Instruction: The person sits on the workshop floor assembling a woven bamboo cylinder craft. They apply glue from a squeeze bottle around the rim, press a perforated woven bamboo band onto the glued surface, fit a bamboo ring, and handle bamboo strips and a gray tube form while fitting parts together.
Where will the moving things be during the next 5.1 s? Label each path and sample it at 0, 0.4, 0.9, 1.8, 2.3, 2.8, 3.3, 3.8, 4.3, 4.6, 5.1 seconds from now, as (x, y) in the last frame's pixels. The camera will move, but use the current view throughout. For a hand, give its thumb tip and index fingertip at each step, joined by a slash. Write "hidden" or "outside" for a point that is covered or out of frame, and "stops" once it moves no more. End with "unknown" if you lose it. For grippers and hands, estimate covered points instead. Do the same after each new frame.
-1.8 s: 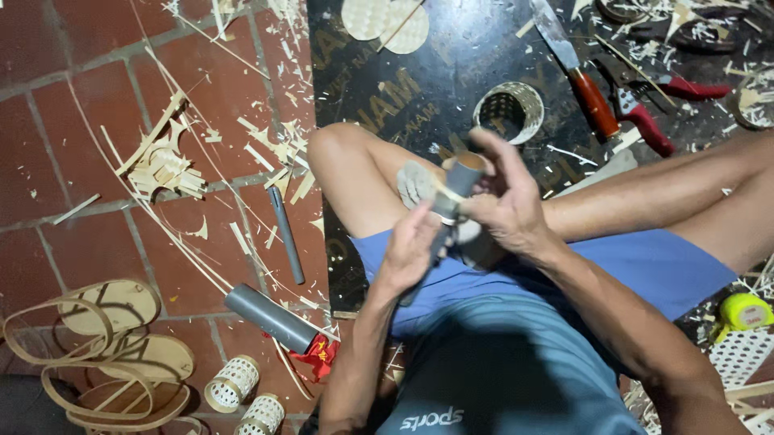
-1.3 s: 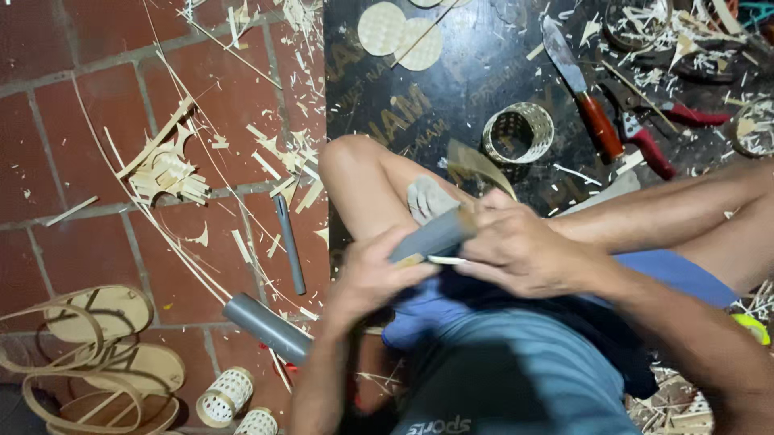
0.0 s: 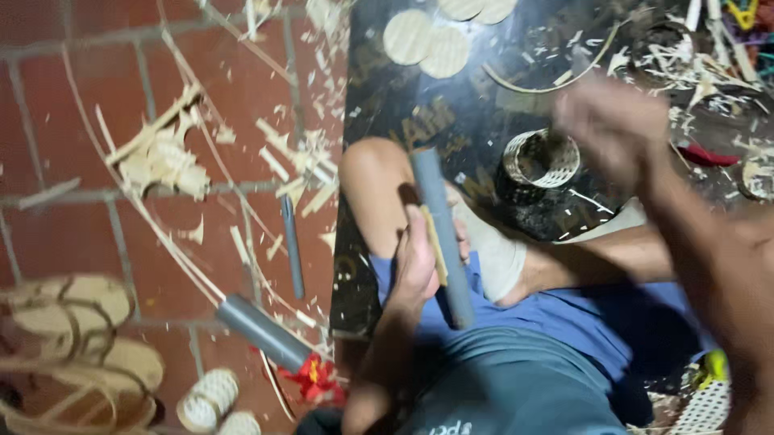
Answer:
gray plastic tube form: (440, 237) (441, 232) (470, 255) (433, 257) (449, 257) (381, 229) (414, 221) (476, 259) (468, 264) (466, 259) (461, 264)
thin bamboo strip: hidden (558, 278) (506, 267) (562, 297) (512, 290) (472, 272) (632, 267) (621, 268) (616, 268) (616, 266) (605, 318)
left hand: (408, 208)/(453, 202) (414, 208)/(454, 206) (450, 248)/(477, 234) (440, 262)/(445, 237) (482, 273)/(468, 242) (408, 228)/(390, 206) (389, 215)/(418, 193) (453, 256)/(487, 240) (456, 261)/(468, 243) (454, 244)/(471, 232) (436, 254)/(473, 255)
right hand: (554, 112)/(545, 116) (535, 202)/(516, 189) (521, 266)/(497, 240) (536, 295)/(527, 278) (507, 290)/(497, 281) (515, 309)/(506, 300) (545, 260)/(544, 258) (502, 257)/(505, 254) (490, 264)/(493, 262) (483, 252)/(483, 251) (596, 306)/(588, 302)

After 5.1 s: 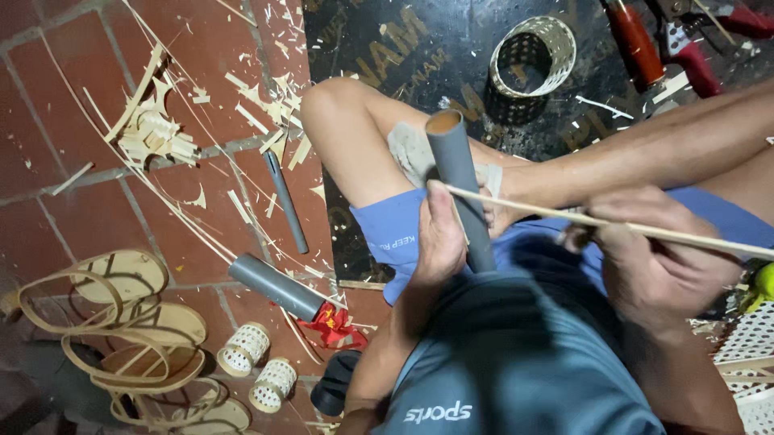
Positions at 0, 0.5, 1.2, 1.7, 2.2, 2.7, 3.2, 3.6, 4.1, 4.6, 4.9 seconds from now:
gray plastic tube form: (462, 193) (528, 234) (495, 198) (556, 268) (458, 130) (522, 153) (535, 172) (512, 201) (462, 163) (350, 204) (268, 135)
thin bamboo strip: (611, 224) (461, 134) (518, 157) (550, 253) (541, 87) (525, 132) (521, 160) (509, 177) (425, 174) (479, 188) (532, 41)
left hand: (430, 185)/(477, 182) (487, 250)/(516, 211) (442, 180)/(504, 152) (505, 254)/(567, 251) (501, 113)/(525, 51) (535, 169)/(507, 103) (537, 201)/(505, 126) (512, 211)/(501, 142) (467, 194)/(419, 110) (373, 217)/(359, 176) (285, 122)/(267, 120)
right hand: (614, 217)/(604, 213) (476, 156)/(460, 151) (597, 134)/(565, 135) (584, 165)/(552, 178) (528, 87)/(543, 93) (551, 133)/(556, 92) (535, 166)/(540, 123) (529, 184)/(529, 145) (506, 162)/(496, 110) (512, 188)/(520, 183) (593, 110)/(573, 110)

